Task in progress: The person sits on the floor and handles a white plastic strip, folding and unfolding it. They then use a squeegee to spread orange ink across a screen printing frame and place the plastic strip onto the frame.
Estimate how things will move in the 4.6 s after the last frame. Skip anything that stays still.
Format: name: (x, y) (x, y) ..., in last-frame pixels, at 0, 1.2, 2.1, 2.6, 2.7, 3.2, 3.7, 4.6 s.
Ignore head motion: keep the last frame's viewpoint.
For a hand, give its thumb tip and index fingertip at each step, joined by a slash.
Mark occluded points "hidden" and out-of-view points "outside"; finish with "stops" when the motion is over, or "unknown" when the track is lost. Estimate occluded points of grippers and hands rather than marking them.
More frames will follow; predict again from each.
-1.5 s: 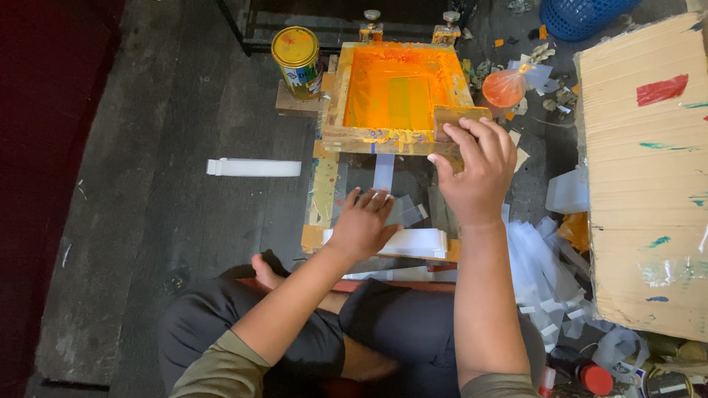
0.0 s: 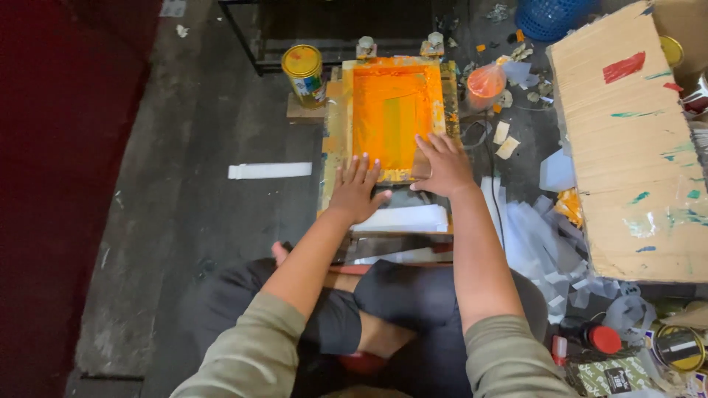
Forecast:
wooden squeegee: (429, 161) (403, 118) (396, 165) (394, 120) (395, 108) (391, 133) (390, 164) (391, 162)
left hand: (390, 192)/(378, 163) (379, 162)/(358, 138) (374, 195)/(352, 170) (375, 163)/(351, 141) (377, 149)/(353, 127) (374, 149)/(352, 126) (386, 187)/(353, 158) (384, 202)/(355, 157)
right hand: (414, 187)/(415, 138) (411, 127)/(394, 114) (399, 170)/(386, 167) (401, 133)/(386, 117) (401, 123)/(386, 103) (392, 145)/(381, 126) (394, 171)/(377, 165) (395, 169)/(380, 162)

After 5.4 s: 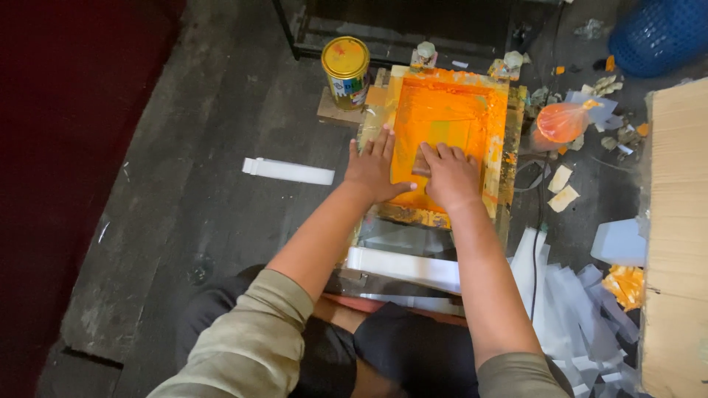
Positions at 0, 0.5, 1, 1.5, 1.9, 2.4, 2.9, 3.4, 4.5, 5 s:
wooden squeegee: (436, 163) (415, 197) (434, 150) (430, 154) (425, 192) (429, 170) (434, 156) (423, 209) (427, 173) (421, 196)
left hand: (416, 186)/(391, 135) (400, 250)/(378, 195) (409, 212)/(386, 162) (413, 191)/(391, 138) (393, 220)/(375, 180) (395, 198)/(378, 167) (405, 164)/(388, 131) (388, 230)/(371, 192) (405, 188)/(386, 151) (398, 240)/(376, 199)
right hand: (433, 180)/(422, 145) (424, 207)/(425, 208) (440, 164)/(428, 143) (434, 167)/(424, 142) (426, 203)/(417, 182) (433, 179)/(422, 165) (436, 170)/(426, 144) (423, 221)/(411, 205) (430, 186)/(420, 159) (425, 208)/(414, 197)

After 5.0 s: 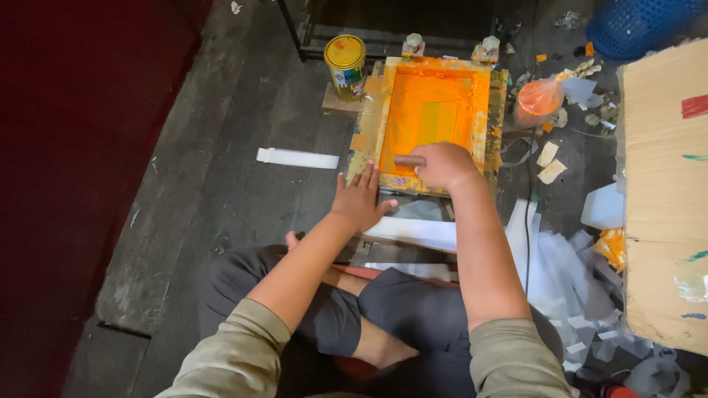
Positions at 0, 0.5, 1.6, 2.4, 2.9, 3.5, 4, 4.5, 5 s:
wooden screen printing frame with orange ink: (434, 124) (434, 124) (434, 124) (434, 124) (433, 125) (432, 123) (431, 119) (430, 112) (432, 109)
wooden squeegee: (415, 160) (427, 123) (479, 193) (463, 174) (462, 171) (464, 174) (471, 163) (475, 148) (479, 145)
left hand: (397, 201)/(377, 169) (409, 155)/(388, 124) (372, 196)/(368, 179) (377, 189)/(369, 164) (379, 190)/(366, 165) (380, 191)/(368, 166) (378, 189)/(367, 159) (376, 186)/(350, 145) (405, 232)/(404, 204)
right hand: (418, 169)/(409, 163) (430, 135)/(419, 118) (477, 201)/(476, 181) (468, 196)/(463, 167) (440, 200)/(450, 160) (437, 196)/(441, 167) (440, 188)/(444, 167) (440, 171)/(451, 162) (442, 169)/(454, 164)

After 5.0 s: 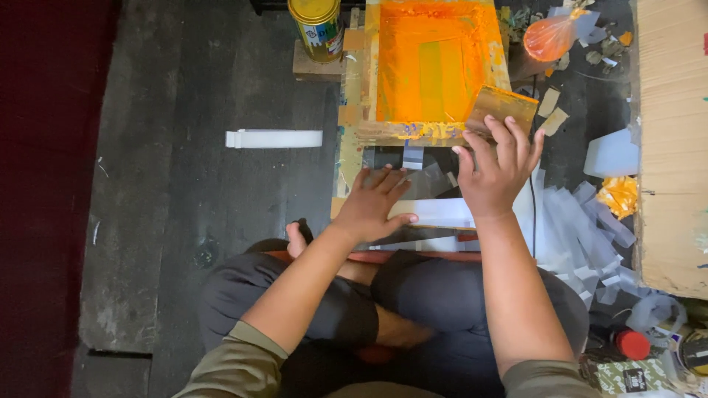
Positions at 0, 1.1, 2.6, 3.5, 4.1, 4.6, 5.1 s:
wooden screen printing frame with orange ink: (434, 69) (431, 70) (425, 84) stops
wooden squeegee: (502, 115) (495, 119) (465, 150) (463, 138) stops
translucent white plastic strip: (413, 156) (412, 164) (385, 167) (388, 170) (397, 159) (400, 154) (405, 152)
left hand: (417, 218)/(409, 184) (419, 212)/(406, 189) (354, 171)/(351, 158) (351, 172)/(349, 164) (344, 165)/(341, 158) stops
right hand: (456, 144)/(467, 136) (454, 147)/(467, 136) (446, 173)/(448, 137) (428, 178)/(425, 149) (449, 158)/(454, 133) (456, 153)/(465, 128) (458, 153)/(476, 129)

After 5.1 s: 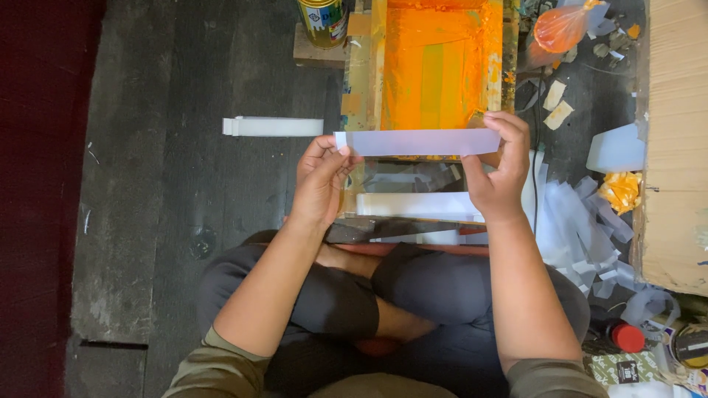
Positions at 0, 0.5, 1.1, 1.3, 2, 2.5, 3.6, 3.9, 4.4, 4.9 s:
translucent white plastic strip: (418, 143) (420, 145) (423, 146) (425, 145) (426, 141) (443, 156) (475, 200) (475, 190) (441, 179) (392, 165)
left hand: (346, 151)/(341, 144) (346, 150)/(342, 144) (351, 150)/(344, 145) (352, 150)/(347, 145) (353, 149)/(350, 142) (361, 158)/(359, 151) (421, 190)/(419, 213) (403, 184)/(404, 202) (363, 159)/(368, 183) (312, 150)/(323, 169)
right hand: (468, 144)/(489, 120) (472, 145)/(491, 125) (475, 150)/(493, 132) (473, 151)/(494, 129) (470, 163)/(507, 112) (463, 172)/(474, 128) (417, 186)/(404, 182) (432, 178)/(418, 174) (447, 170)/(434, 164) (451, 168)/(440, 160)

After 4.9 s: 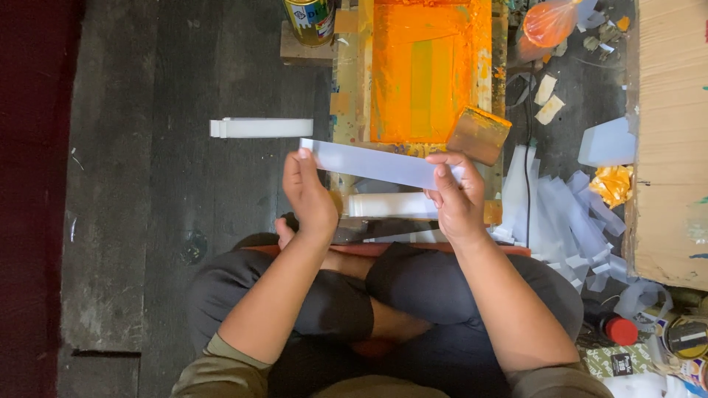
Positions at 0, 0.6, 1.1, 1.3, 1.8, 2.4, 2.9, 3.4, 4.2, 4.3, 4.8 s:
translucent white plastic strip: (382, 166) (369, 158) (366, 155) (365, 153) (363, 150) (347, 175) (348, 204) (347, 204) (369, 194) (374, 191) (394, 178)
left hand: (299, 153)/(311, 172) (292, 142)/(304, 159) (289, 140)/(301, 154) (288, 138)/(299, 150) (289, 138)/(298, 132) (364, 172)/(382, 145) (404, 200)/(414, 181) (395, 200)/(406, 194) (378, 198)/(388, 198) (381, 197)/(389, 196) (376, 196)/(383, 189)
right hand: (441, 168)/(430, 160) (440, 164)/(430, 150) (429, 163)/(431, 140) (427, 164)/(430, 142) (430, 161)/(431, 150) (418, 174)/(417, 163) (397, 199)/(392, 184) (394, 206)/(388, 193) (434, 164)/(433, 155) (439, 161)/(438, 152) (462, 149)/(463, 137)

